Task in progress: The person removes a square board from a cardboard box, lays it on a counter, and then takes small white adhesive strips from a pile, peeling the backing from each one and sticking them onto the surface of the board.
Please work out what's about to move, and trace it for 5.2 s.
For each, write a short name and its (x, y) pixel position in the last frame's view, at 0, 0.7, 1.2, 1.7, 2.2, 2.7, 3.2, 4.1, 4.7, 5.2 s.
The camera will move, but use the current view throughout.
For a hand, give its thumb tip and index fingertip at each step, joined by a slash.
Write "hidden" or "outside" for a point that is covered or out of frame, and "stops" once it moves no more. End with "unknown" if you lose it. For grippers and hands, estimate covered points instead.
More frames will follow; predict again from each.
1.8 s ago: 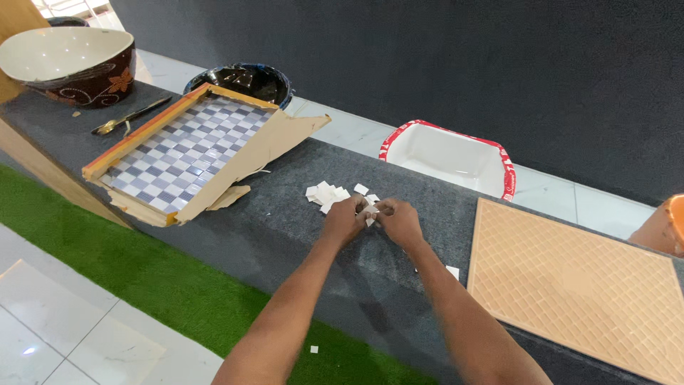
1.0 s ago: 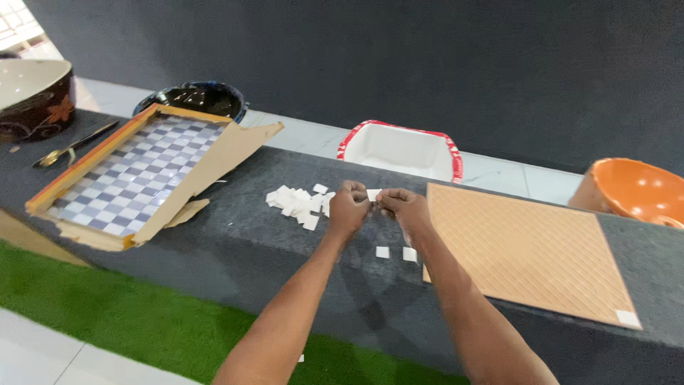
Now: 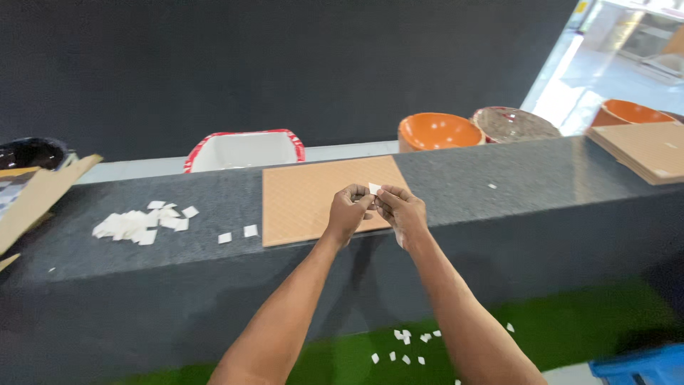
small white adhesive square: (374, 188) (424, 196) (431, 198) (432, 203) (455, 207) (461, 220) (402, 211) (293, 199) (283, 203) (296, 204)
white backing paper scrap: hidden hidden hidden hidden (423, 208) (341, 340) stops
left hand: (374, 197)/(373, 197) (424, 203)/(424, 201) (429, 206)/(431, 207) (431, 210)/(432, 211) (415, 212)/(416, 211) (430, 223)/(430, 221) (382, 217)/(382, 218) (280, 205)/(281, 209) (276, 210)/(278, 214) (286, 211)/(289, 215)
right hand: (376, 192)/(382, 189) (424, 200)/(426, 200) (433, 205)/(431, 206) (436, 211)/(432, 212) (462, 211)/(459, 214) (471, 227)/(465, 229) (407, 217)/(407, 217) (299, 199)/(301, 202) (289, 200)/(293, 204) (301, 200)/(305, 204)

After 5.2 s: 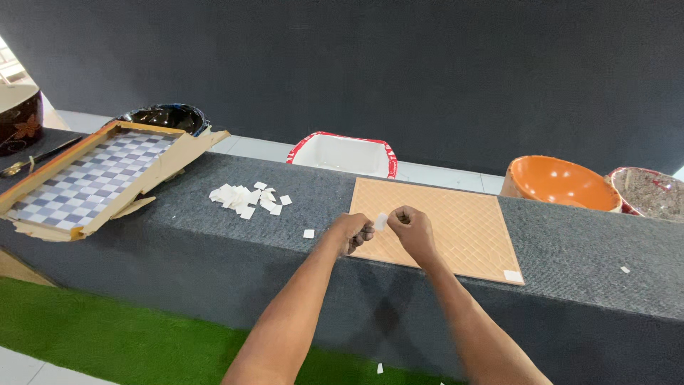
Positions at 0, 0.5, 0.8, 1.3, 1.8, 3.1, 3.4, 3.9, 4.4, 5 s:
small white adhesive square: (382, 221) (374, 222) (377, 219) (383, 210) (410, 211) (426, 214) (427, 215) (428, 219) (429, 224) (428, 226)
left hand: (370, 226)/(372, 231) (365, 226)/(368, 229) (366, 222)/(370, 227) (372, 215)/(373, 218) (394, 215)/(394, 217) (419, 212)/(421, 213) (422, 209)/(422, 211) (424, 217)/(424, 219) (423, 226)/(425, 226) (421, 229)/(423, 229)
right hand: (388, 220)/(390, 225) (381, 220)/(384, 225) (383, 217)/(386, 221) (388, 210)/(391, 213) (418, 207)/(421, 213) (432, 210)/(436, 213) (432, 211)/(435, 215) (431, 217)/(435, 220) (430, 227)/(434, 229) (432, 231)/(434, 234)

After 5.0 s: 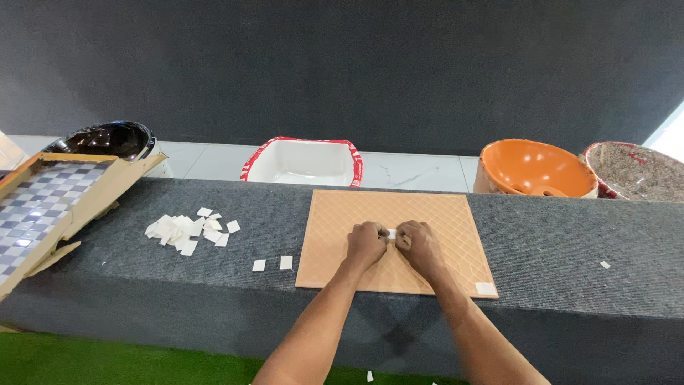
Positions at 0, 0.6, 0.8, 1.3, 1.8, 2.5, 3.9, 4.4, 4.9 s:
left hand: (384, 238)/(387, 237) (384, 239)/(387, 240) (385, 240)/(386, 240) (386, 241)/(387, 234) (387, 244)/(388, 242) (385, 237)/(384, 234) (388, 228)/(376, 226) (390, 229)/(377, 226) (388, 234)/(380, 232)
right hand: (395, 239)/(398, 241) (394, 243)/(396, 243) (394, 241)/(397, 241) (398, 239)/(393, 233) (392, 241)/(393, 228) (391, 242)/(395, 226) (396, 232)/(401, 228) stops

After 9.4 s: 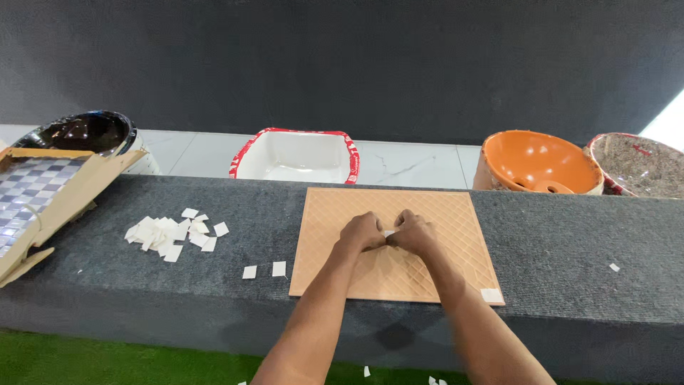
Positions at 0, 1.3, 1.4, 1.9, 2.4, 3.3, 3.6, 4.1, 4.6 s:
left hand: (390, 240)/(380, 233) (384, 229)/(373, 226) (385, 229)/(373, 227) (381, 229)/(376, 229) (384, 230)/(379, 232) (392, 239)/(376, 230) stops
right hand: (389, 243)/(398, 227) (394, 232)/(396, 228) (394, 232)/(398, 228) (395, 230)/(397, 228) (393, 233)/(398, 229) (389, 240)/(395, 229) stops

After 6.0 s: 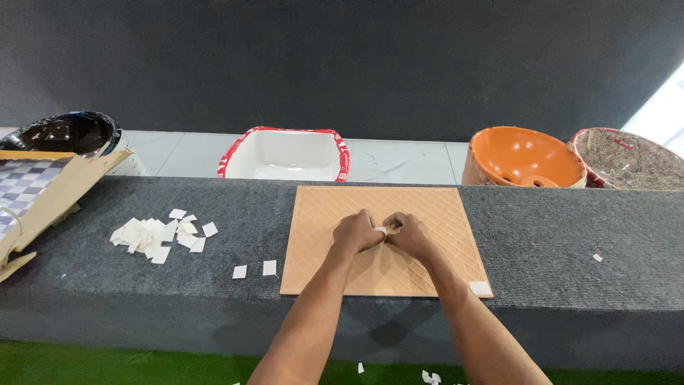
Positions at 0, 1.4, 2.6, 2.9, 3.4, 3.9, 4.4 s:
left hand: (383, 234)/(374, 229) (385, 233)/(373, 228) (377, 226)/(364, 221) (372, 225)/(362, 221) (373, 224)/(366, 221) (372, 225)/(365, 222) (379, 226)/(366, 221)
right hand: (384, 239)/(384, 223) (383, 238)/(385, 223) (384, 229)/(385, 226) stops

